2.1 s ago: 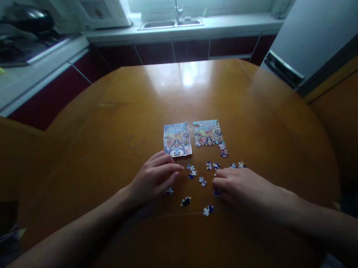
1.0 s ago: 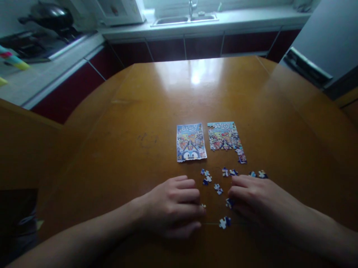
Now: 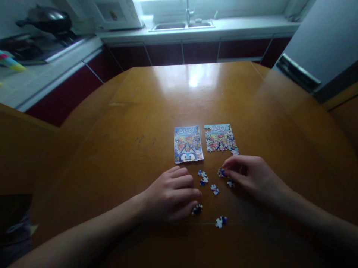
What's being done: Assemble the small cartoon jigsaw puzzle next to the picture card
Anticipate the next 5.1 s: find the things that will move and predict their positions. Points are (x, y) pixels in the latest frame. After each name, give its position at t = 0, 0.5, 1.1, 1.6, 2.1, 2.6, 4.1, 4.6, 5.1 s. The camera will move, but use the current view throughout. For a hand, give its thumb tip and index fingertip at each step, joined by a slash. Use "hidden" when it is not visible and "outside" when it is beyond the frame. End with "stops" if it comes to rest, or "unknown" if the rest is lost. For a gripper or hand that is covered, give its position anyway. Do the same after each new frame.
dark blue jigsaw piece: (222, 173) (213, 152) (225, 184) (227, 199) (226, 198) (226, 198) (226, 198) (221, 202) (216, 162)
pale blue multicolored jigsaw piece: (215, 189) (215, 189) (215, 189) (215, 188) (214, 180) (216, 174) (214, 183) (213, 174) (206, 165)
left hand: (194, 201)/(201, 198) (203, 169)/(206, 164) (209, 184)/(214, 180) (212, 187)/(212, 185) (213, 180)/(211, 177) (213, 177)/(212, 170) (211, 183)/(212, 181) (210, 176)/(210, 173) (203, 166)/(203, 164)
right hand: (226, 171)/(223, 172) (218, 151)/(215, 155) (233, 182)/(231, 188) (236, 195)/(237, 201) (222, 184)/(221, 184) (225, 177)/(222, 179) (227, 200)/(225, 206) (229, 199)/(227, 207) (221, 164)/(220, 167)

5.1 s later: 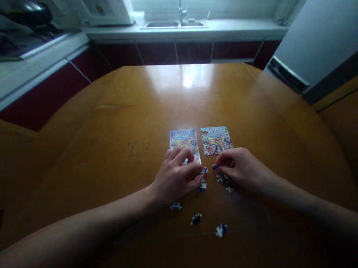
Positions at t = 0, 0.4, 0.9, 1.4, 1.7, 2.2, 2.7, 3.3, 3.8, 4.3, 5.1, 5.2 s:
dark blue jigsaw piece: (215, 167) (209, 172) stops
pale blue multicolored jigsaw piece: (204, 170) (202, 172) (209, 166) (209, 167) (208, 167) (212, 158) (207, 157) stops
left hand: (202, 172)/(201, 170) (201, 174)/(201, 171) (210, 178)/(204, 167) (206, 172)/(208, 168) (203, 172)/(204, 164) (198, 173)/(200, 175) (202, 198)/(201, 202) (200, 196)/(199, 202) (200, 196)/(199, 201) (201, 207)/(195, 209) (205, 220)/(192, 214) (205, 220)/(192, 215)
right hand: (220, 168)/(219, 172) (216, 168)/(214, 171) (210, 170)/(212, 161) (211, 171)/(211, 167) (214, 172)/(211, 172) (217, 160)/(215, 161) (212, 157)/(210, 159) (214, 162)/(212, 164) (219, 150)/(214, 150) (213, 172)/(213, 171) (212, 173)/(212, 174) (211, 174)/(212, 174)

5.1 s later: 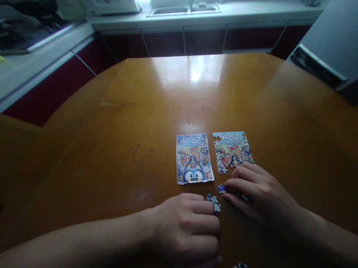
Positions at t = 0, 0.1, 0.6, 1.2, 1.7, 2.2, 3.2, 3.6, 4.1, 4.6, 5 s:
dark blue jigsaw piece: (222, 189) (221, 189) (221, 186) (223, 177) stops
left hand: (221, 260)/(205, 251) (221, 261)/(205, 251) (220, 259)/(205, 249) (219, 257)/(206, 250) (219, 258)/(206, 251) (218, 257)/(205, 250) (217, 254)/(203, 251) (216, 254)/(207, 254) (216, 252)/(208, 255) (204, 204)/(205, 213) (196, 169)/(196, 178)
right hand: (228, 192)/(227, 193) (227, 193)/(227, 193) (227, 188)/(226, 192) (231, 179)/(229, 181) (231, 182)/(227, 183) (231, 182)/(227, 184) (251, 153)/(244, 148) (243, 150)/(234, 140) (259, 174)/(241, 147) (260, 179)/(242, 150) (271, 167)/(255, 146)

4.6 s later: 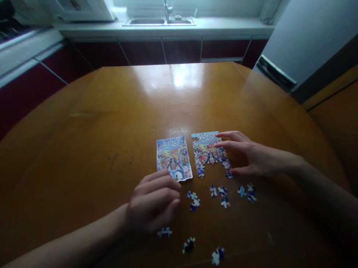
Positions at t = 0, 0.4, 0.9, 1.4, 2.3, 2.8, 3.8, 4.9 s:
left hand: (178, 201)/(180, 209) (171, 170)/(172, 179) (174, 169)/(173, 177) (174, 199)/(180, 199) (158, 215)/(165, 212) (185, 203)/(190, 198) (191, 198)/(194, 198) (206, 235)/(207, 233)
right hand: (231, 172)/(214, 148) (238, 160)/(224, 144) (257, 182)/(252, 181) (260, 202)/(255, 203) (226, 227)/(211, 216) (243, 230)/(231, 227) (236, 167)/(231, 167) (222, 198)/(219, 200)

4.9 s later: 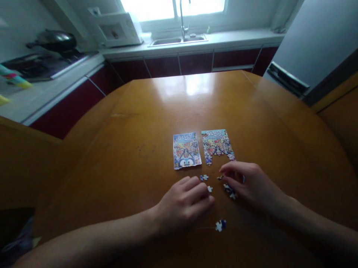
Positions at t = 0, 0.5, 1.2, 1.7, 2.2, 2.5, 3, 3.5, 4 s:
purple and white jigsaw piece: (220, 177) (216, 173) (214, 170) (208, 163) stops
left hand: (210, 202)/(210, 202) (205, 202)/(202, 202) (206, 201)/(203, 202) (204, 201)/(201, 204) (204, 201)/(204, 204) (204, 201)/(206, 203) (204, 180)/(208, 168) (204, 179)/(208, 166) (203, 171)/(209, 164)
right hand: (224, 179)/(222, 180) (223, 173)/(217, 174) (221, 173)/(217, 174) (214, 167)/(212, 168) (213, 169)/(211, 169) (212, 171)/(210, 173) (214, 171)/(211, 174) (216, 171)/(210, 170) (217, 165)/(211, 166)

